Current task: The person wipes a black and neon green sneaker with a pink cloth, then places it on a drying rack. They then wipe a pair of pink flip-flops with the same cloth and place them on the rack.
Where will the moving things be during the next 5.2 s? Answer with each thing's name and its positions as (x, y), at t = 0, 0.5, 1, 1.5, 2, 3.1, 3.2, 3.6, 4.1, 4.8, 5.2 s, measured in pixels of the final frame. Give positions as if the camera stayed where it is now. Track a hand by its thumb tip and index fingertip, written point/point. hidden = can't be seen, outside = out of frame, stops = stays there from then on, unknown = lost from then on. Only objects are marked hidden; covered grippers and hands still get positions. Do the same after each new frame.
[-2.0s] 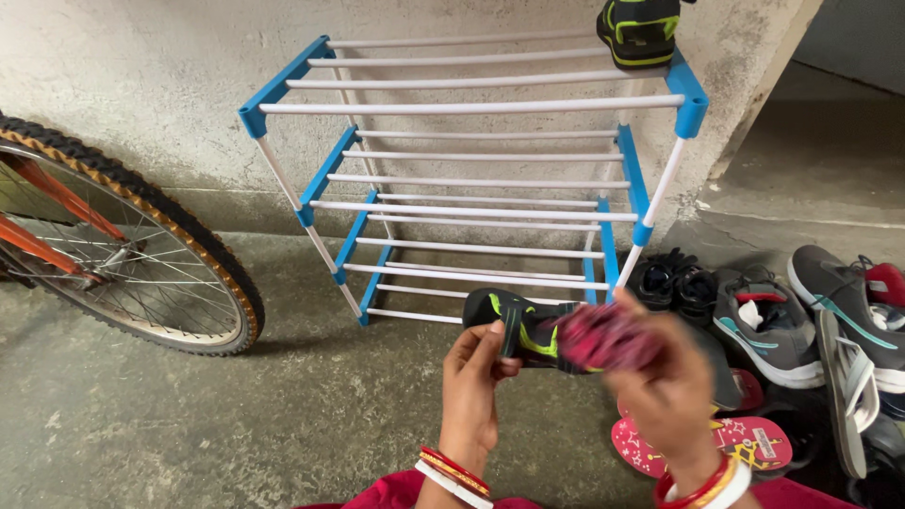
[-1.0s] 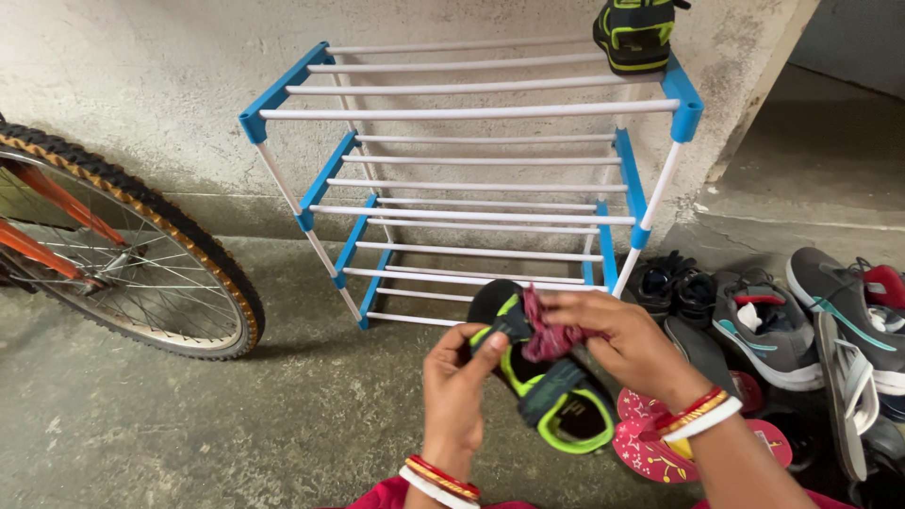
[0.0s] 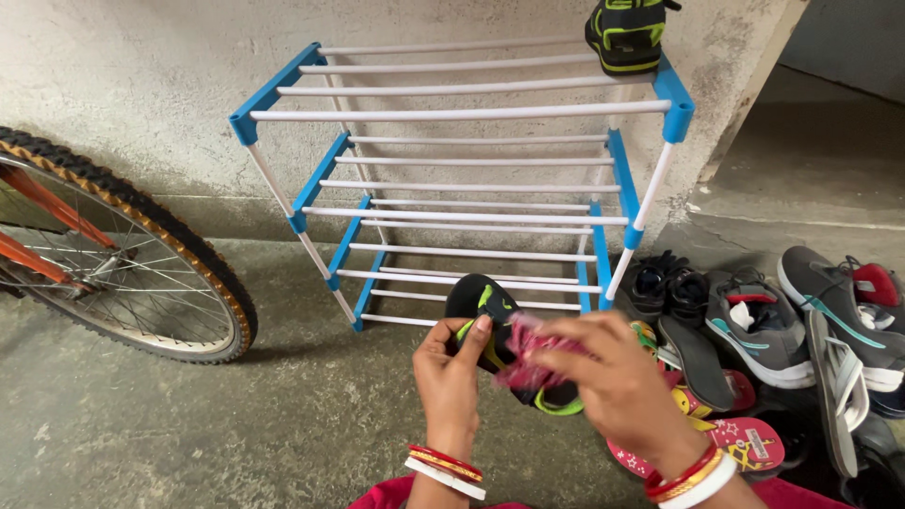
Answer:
black and neon green sandal-style sneaker: (502, 336) (510, 333) (512, 316) (506, 321) (504, 322) (525, 322) (521, 335) (496, 348) (486, 342) (490, 340) (475, 340)
pink cloth: (534, 356) (569, 331) (561, 317) (580, 307) (602, 304) (622, 309) (581, 314) (637, 305) (561, 350) (611, 319) (559, 346)
left hand: (482, 322)/(482, 325) (470, 306)/(469, 311) (568, 349)/(530, 324) (486, 308)/(494, 328) (464, 314)/(479, 330) (463, 317)/(479, 330) (478, 322)/(489, 337) (459, 330)/(459, 349) (447, 328)/(449, 346) (488, 364)/(471, 379) (473, 357)/(462, 370)
right hand: (602, 366)/(551, 347) (577, 366)/(566, 310) (568, 336)/(569, 304) (600, 309)/(575, 299) (613, 316)/(605, 290) (623, 341)/(614, 308) (598, 346)/(586, 311) (640, 332)/(627, 298) (578, 376)/(560, 349) (622, 339)/(608, 304) (581, 363)/(556, 337)

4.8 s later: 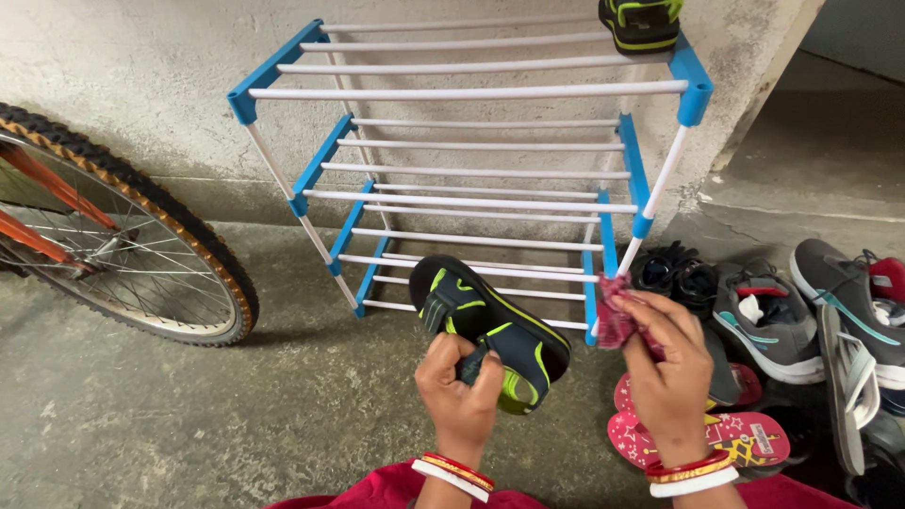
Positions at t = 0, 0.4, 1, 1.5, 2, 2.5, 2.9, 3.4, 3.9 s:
black and neon green sandal-style sneaker: (491, 331) (475, 331) (463, 325) (505, 372) (497, 372) (525, 354) (559, 288) (591, 179) (593, 55)
pink cloth: (617, 314) (563, 341) (547, 364) (541, 384) (540, 378) stops
left hand: (489, 356)/(471, 371) (473, 348)/(461, 361) (466, 338)/(455, 349) (510, 378)/(504, 364) (501, 393)/(509, 374) (515, 374)/(507, 356) (552, 317)/(531, 291) (585, 212)/(551, 180) (581, 73)/(550, 47)
right hand: (628, 333)/(614, 297) (585, 357)/(559, 329) (570, 379)/(548, 358) (552, 390)/(544, 373) (518, 407)/(523, 380) (552, 372)/(551, 363) (595, 317)/(593, 304) (640, 215)/(643, 207) (643, 83)/(647, 76)

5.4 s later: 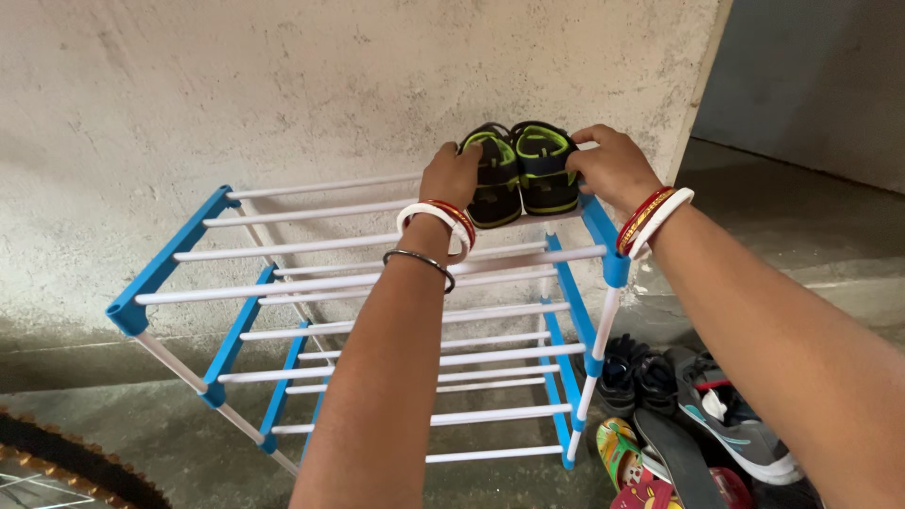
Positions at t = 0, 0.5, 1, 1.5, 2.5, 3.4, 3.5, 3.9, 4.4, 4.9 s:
black and neon green sandal-style sneaker: (491, 175) (488, 177) (482, 203) stops
pink giraffe-print flip-flop: (659, 495) (659, 495) (659, 495) (659, 495) outside outside outside outside outside outside
left hand: (474, 146)/(464, 158) (496, 152)/(448, 144) (503, 184)/(443, 142) (581, 244)/(510, 163) outside outside outside outside/(566, 493) outside outside
right hand: (569, 164)/(569, 144) (556, 162)/(572, 133) (570, 162)/(584, 119) (625, 220)/(641, 152) outside (672, 495)/(673, 485) (685, 488)/(689, 475) (664, 491)/(657, 461) outside/(476, 489) outside

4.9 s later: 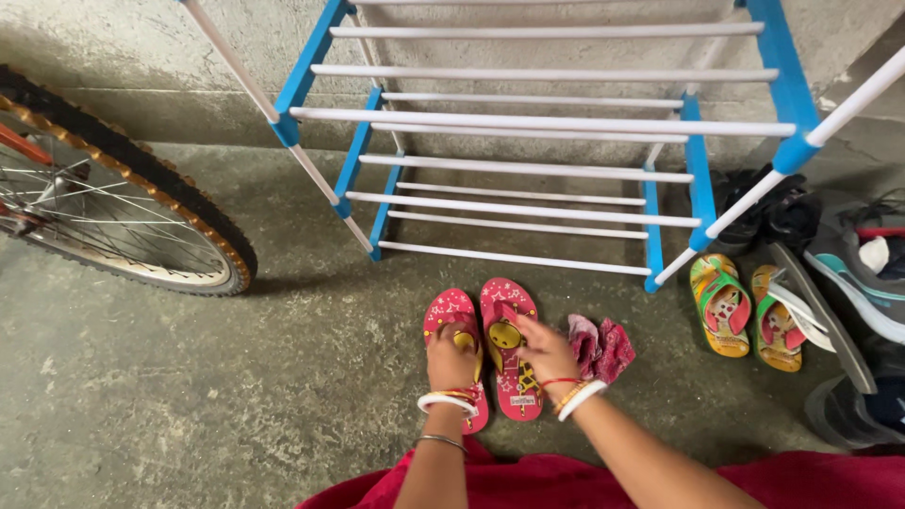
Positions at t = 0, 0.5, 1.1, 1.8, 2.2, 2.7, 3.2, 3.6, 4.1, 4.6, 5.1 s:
pink cloth: (600, 348) (587, 349) (575, 332) (577, 345) (597, 309) (594, 309) (607, 312) (709, 297) (682, 316) (614, 361) (587, 370)
pink giraffe-print flip-flop: (511, 349) (511, 346) (526, 346) (540, 324) (563, 351) (572, 366) (565, 340) (561, 344) (511, 317) (508, 324) (533, 337)
left hand: (468, 342)/(462, 321) (506, 350)/(484, 330) (506, 344)/(495, 331) (526, 319)/(538, 311) (532, 324)/(548, 318) (558, 336)/(574, 336) (565, 346)/(565, 335) (546, 335)/(545, 331) (476, 317)/(493, 312) (469, 317)/(478, 312) (501, 319)/(513, 313)
right hand: (521, 352)/(520, 316) (591, 380)/(576, 353) (579, 336)/(579, 329) (589, 369)/(577, 336) (595, 331)/(571, 304) (606, 341)/(591, 306) (626, 342)/(596, 309) (719, 325)/(692, 288) (701, 341)/(674, 300) (639, 376)/(600, 334) (618, 367)/(579, 340)

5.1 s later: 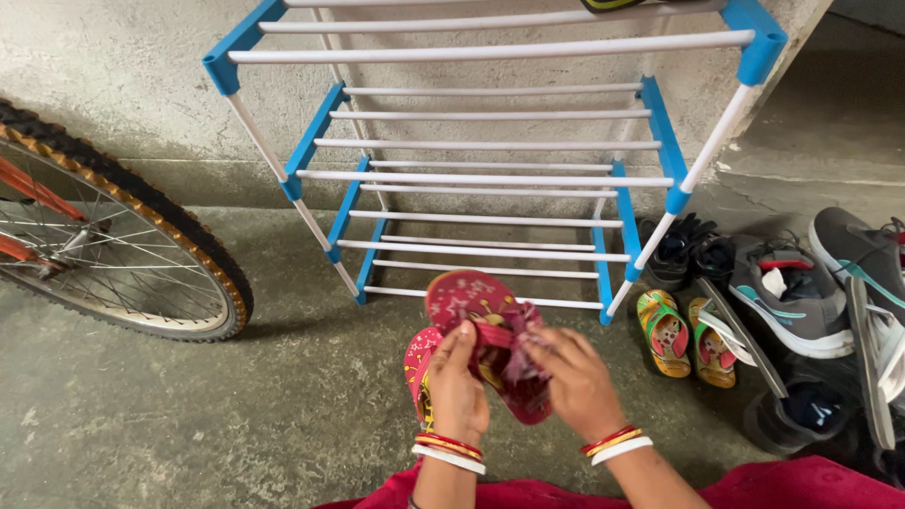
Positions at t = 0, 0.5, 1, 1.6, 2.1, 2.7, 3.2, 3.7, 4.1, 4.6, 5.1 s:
pink cloth: (525, 353) (513, 336) (499, 339) (509, 345) (513, 330) (526, 326) (509, 324) (533, 306) (563, 322) (544, 316) (531, 323)
pink giraffe-print flip-flop: (489, 341) (510, 352) (479, 333) (480, 326) (471, 319) (477, 317) (485, 325) (494, 331) (483, 323) (502, 343) (498, 340)
left hand: (464, 329)/(474, 325) (476, 331)/(506, 320) (452, 328)/(499, 313) (408, 325)/(470, 296) (399, 326)/(463, 292) (402, 330)/(464, 300) (451, 330)/(481, 306) (499, 346)/(502, 335) (483, 333)/(490, 327) (515, 361)/(513, 350) (495, 343)/(498, 332)
right hand: (556, 362)/(523, 340) (549, 360)/(516, 326) (518, 373)/(496, 341) (536, 374)/(513, 342) (548, 363)/(519, 329) (555, 364)/(528, 320) (553, 360)/(520, 317) (565, 344)/(538, 308) (593, 346)/(567, 310) (581, 344)/(550, 307) (565, 353)/(545, 312)

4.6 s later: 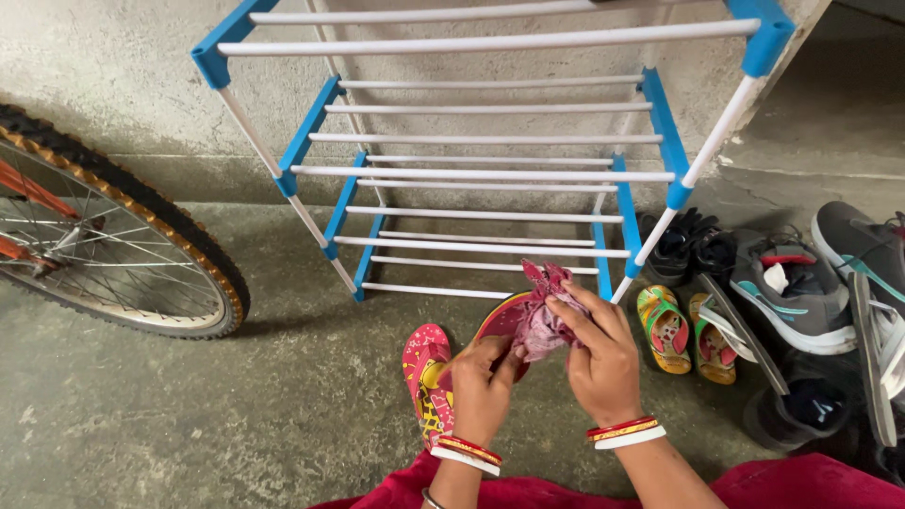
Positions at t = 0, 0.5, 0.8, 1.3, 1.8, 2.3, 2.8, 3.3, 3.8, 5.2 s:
pink cloth: (546, 310) (533, 317) (551, 346) (503, 322) (509, 333) (526, 308) (504, 304) (516, 318) (520, 315) (526, 303)
pink giraffe-print flip-flop: (503, 336) (500, 334) (474, 320) (507, 343) (517, 358) (560, 364) (549, 369) (546, 361) (554, 357) (594, 323)
left hand: (516, 355)/(514, 344) (497, 336)/(500, 325) (461, 324)/(467, 311) (496, 334)/(505, 322) (492, 345)/(486, 324) (514, 346)/(514, 316) (498, 338)/(493, 295) (513, 350)/(520, 318) (499, 360)/(503, 326) (526, 319)/(515, 283)
right hand: (583, 338)/(553, 300) (568, 347)/(547, 305) (577, 357)/(550, 330) (552, 357)/(543, 314) (569, 335)/(540, 334) (549, 349)/(551, 316) (534, 366)/(532, 337) (536, 356)/(526, 350) (541, 343)/(542, 337) (586, 331)/(578, 326)

